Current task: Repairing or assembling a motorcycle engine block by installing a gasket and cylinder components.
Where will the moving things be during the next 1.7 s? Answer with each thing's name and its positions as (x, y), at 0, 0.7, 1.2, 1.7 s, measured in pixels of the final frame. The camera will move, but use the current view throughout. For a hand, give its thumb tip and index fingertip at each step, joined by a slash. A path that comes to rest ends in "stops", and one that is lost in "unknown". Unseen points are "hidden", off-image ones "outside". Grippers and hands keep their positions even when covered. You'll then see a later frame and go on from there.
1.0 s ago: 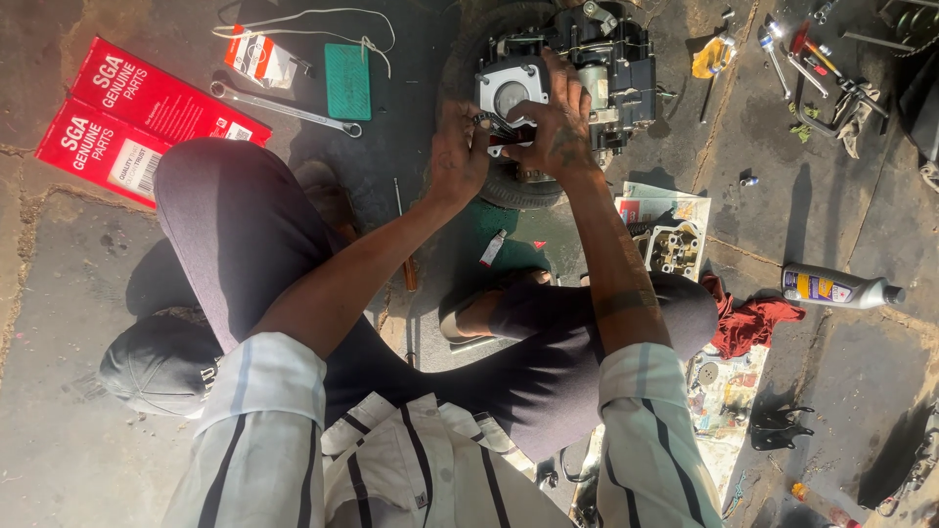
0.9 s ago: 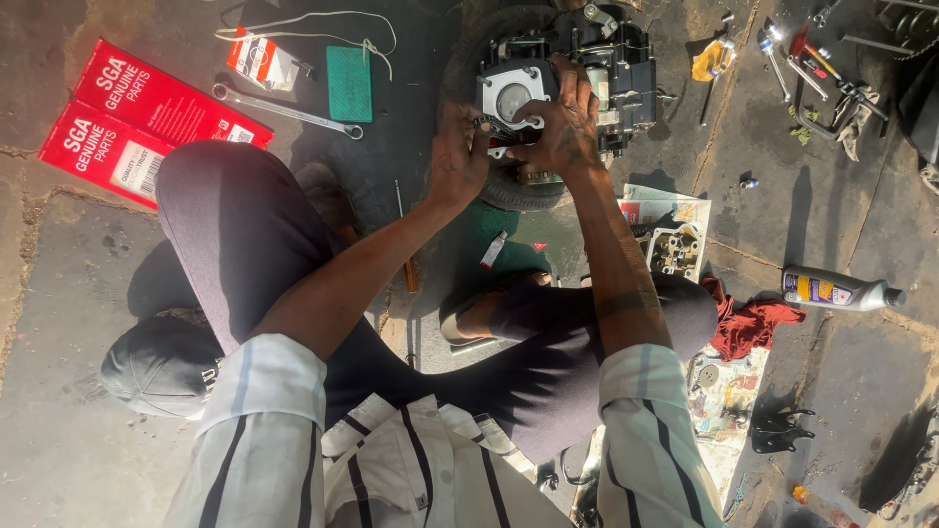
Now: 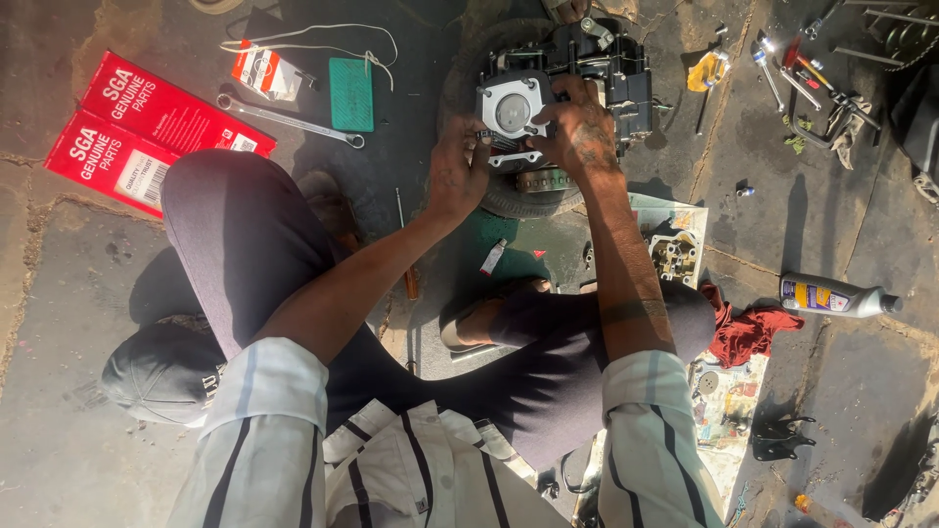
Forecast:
metal timing chain: (500, 141) (503, 116) stops
left hand: (484, 137)/(481, 127) (477, 124)/(473, 106) (466, 142)/(480, 118) (476, 130)/(485, 120)
right hand: (531, 147)/(541, 126) (501, 120)/(498, 111) stops

